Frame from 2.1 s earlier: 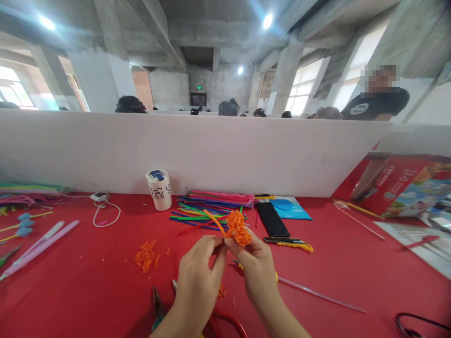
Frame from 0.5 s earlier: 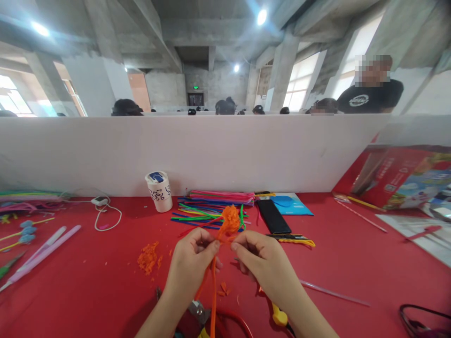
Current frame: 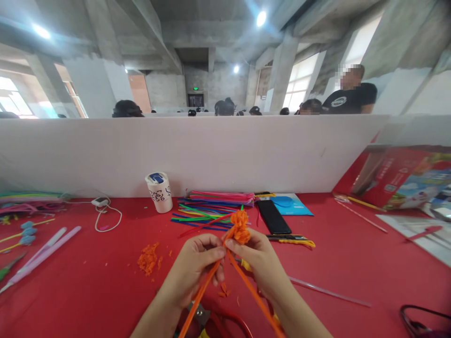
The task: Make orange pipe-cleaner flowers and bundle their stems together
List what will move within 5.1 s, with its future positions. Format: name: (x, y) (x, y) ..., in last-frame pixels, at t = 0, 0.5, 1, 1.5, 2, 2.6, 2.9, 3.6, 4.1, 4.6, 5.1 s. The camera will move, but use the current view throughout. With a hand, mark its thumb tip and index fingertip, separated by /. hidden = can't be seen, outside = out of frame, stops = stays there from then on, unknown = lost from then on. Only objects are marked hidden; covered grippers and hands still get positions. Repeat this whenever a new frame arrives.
orange pipe-cleaner flower bunch: (229, 238) (233, 239) (233, 239) (232, 242) (220, 236) (225, 236) (226, 237) (219, 235) (225, 235) stops
left hand: (228, 247)/(220, 253) (223, 256)/(229, 254) (221, 259)/(229, 251) (230, 248)/(231, 262) (221, 235)/(220, 248) (223, 238)/(223, 252) (227, 239)/(224, 252) (218, 235)/(219, 240) (224, 240)/(225, 249) (223, 236)/(224, 245) (227, 241)/(225, 252)
right hand: (228, 241)/(228, 242) (228, 238)/(232, 247) (229, 241)/(232, 248) (231, 243)/(231, 253) (239, 235)/(243, 221) (237, 239)/(239, 219) (236, 236)/(242, 219) (222, 240)/(224, 239) (229, 236)/(227, 233) (226, 234)/(227, 234) (232, 234)/(230, 236)

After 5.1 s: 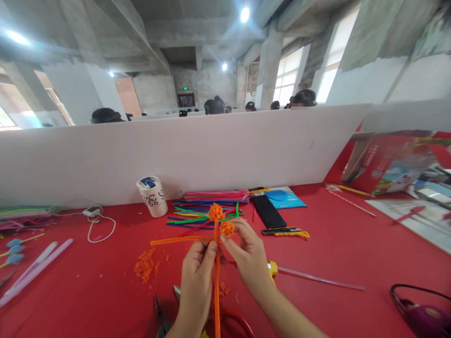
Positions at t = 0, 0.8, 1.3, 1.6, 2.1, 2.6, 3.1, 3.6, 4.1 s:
left hand: (219, 241)/(218, 253) (214, 241)/(218, 244) (219, 247)/(226, 251) (218, 242)/(224, 245) (209, 253)/(215, 242) (211, 244)/(213, 248) (212, 247)/(217, 252) (214, 249)/(215, 252) (208, 252)/(215, 246)
right hand: (224, 234)/(223, 236) (217, 239)/(219, 244) (219, 240)/(220, 246) (218, 236)/(218, 240) (216, 240)/(219, 245) (215, 239)/(223, 250) (214, 237)/(218, 246) (216, 243)/(217, 249) (215, 244)/(217, 244)

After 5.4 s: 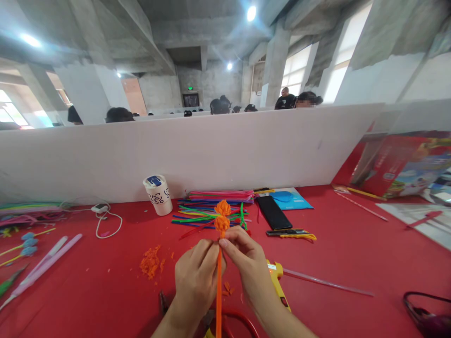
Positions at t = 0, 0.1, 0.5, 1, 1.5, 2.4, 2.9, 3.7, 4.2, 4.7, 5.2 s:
orange pipe-cleaner flower bunch: (221, 236) (222, 236) (227, 237) (227, 239) (226, 240) (221, 237) (226, 236) (230, 239) (231, 241) (229, 240) (224, 232)
left hand: (217, 252)/(223, 246) (216, 251)/(223, 248) (219, 250)/(221, 251) (216, 248)/(224, 247) (219, 246)/(220, 253) (220, 259)/(231, 250) (216, 254)/(223, 244) (222, 256)/(225, 247) (222, 259)/(230, 254) (221, 247)/(223, 258) (216, 241)/(220, 253)
right hand: (221, 239)/(224, 244) (222, 239)/(224, 247) (225, 241)/(224, 251) (224, 241)/(225, 238) (225, 241)/(223, 249) (222, 236)/(228, 243) (224, 238)/(228, 244) (225, 243)/(229, 250) (227, 247)/(227, 242) (226, 246)/(224, 251) (224, 237)/(225, 243)

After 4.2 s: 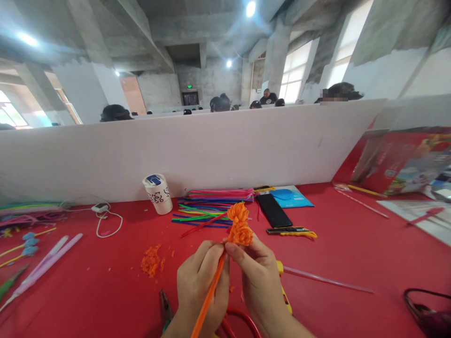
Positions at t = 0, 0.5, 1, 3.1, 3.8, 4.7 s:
orange pipe-cleaner flower bunch: (230, 239) (228, 239) (223, 231) (227, 237) stops
left hand: (222, 257)/(230, 252) (220, 245)/(222, 257) (216, 240)/(219, 251) (223, 244)/(219, 259) (215, 246)/(221, 245) (223, 246)/(225, 253)
right hand: (227, 246)/(227, 241) (225, 245)/(224, 249) (223, 235)/(224, 241) unknown

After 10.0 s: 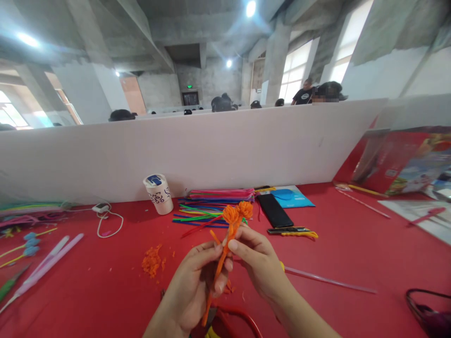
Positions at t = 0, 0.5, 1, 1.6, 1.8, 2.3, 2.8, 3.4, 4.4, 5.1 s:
orange pipe-cleaner flower bunch: (229, 238) (229, 232) (231, 236) (231, 235) (235, 236) (230, 241) (234, 233) (226, 232) (236, 244) (232, 235)
left hand: (224, 245)/(229, 256) (219, 252)/(225, 248) (224, 246)/(229, 255) (218, 252)/(227, 246) (219, 249)/(224, 252) (227, 244)/(228, 259) (219, 248)/(225, 250) (221, 241)/(223, 252) (225, 251)/(230, 264) (221, 257)/(230, 252)
right hand: (229, 241)/(229, 249) (224, 236)/(229, 247) (229, 240)/(229, 249) (226, 239)/(228, 248) (228, 238)/(227, 247) (226, 239)/(224, 249) (228, 237)/(229, 249) (226, 235)/(226, 240) (232, 247)/(228, 257) (229, 238)/(236, 252)

